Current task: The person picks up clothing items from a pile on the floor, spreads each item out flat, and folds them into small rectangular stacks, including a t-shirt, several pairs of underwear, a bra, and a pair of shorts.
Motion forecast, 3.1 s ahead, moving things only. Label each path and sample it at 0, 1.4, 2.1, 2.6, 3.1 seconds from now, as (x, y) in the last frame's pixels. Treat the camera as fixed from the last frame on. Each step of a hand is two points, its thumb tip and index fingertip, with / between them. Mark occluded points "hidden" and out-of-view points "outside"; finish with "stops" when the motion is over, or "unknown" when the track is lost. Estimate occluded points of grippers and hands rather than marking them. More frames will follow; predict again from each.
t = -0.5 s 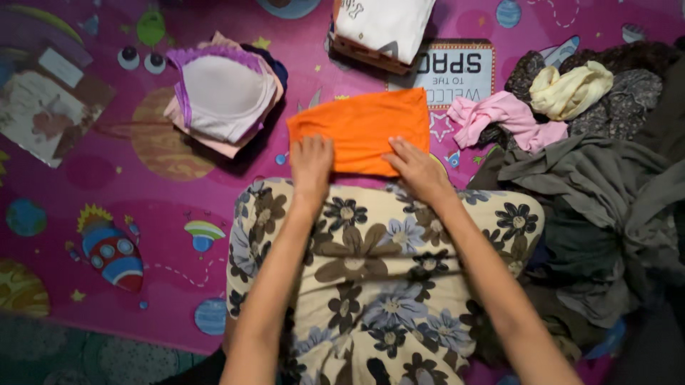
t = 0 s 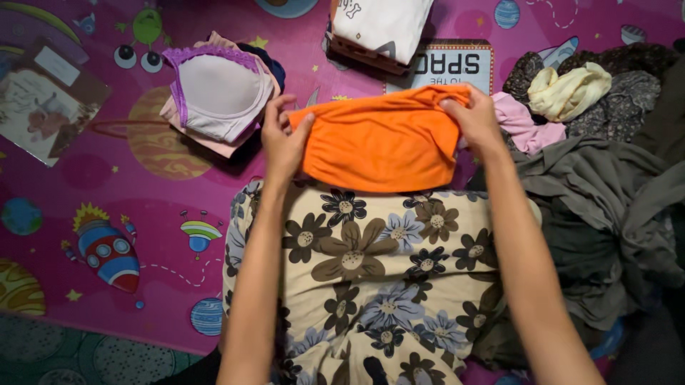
orange fabric garment: (380, 141) (373, 142) (366, 145) (369, 144) (373, 144)
left hand: (309, 119)/(293, 104) (341, 171)/(331, 128) (347, 159)/(341, 126) (359, 172)/(336, 127) (324, 149)/(299, 141)
right hand: (442, 103)/(442, 91) (448, 101)/(451, 96) (399, 150)/(413, 120) (387, 143)/(404, 112) (349, 167)/(364, 131)

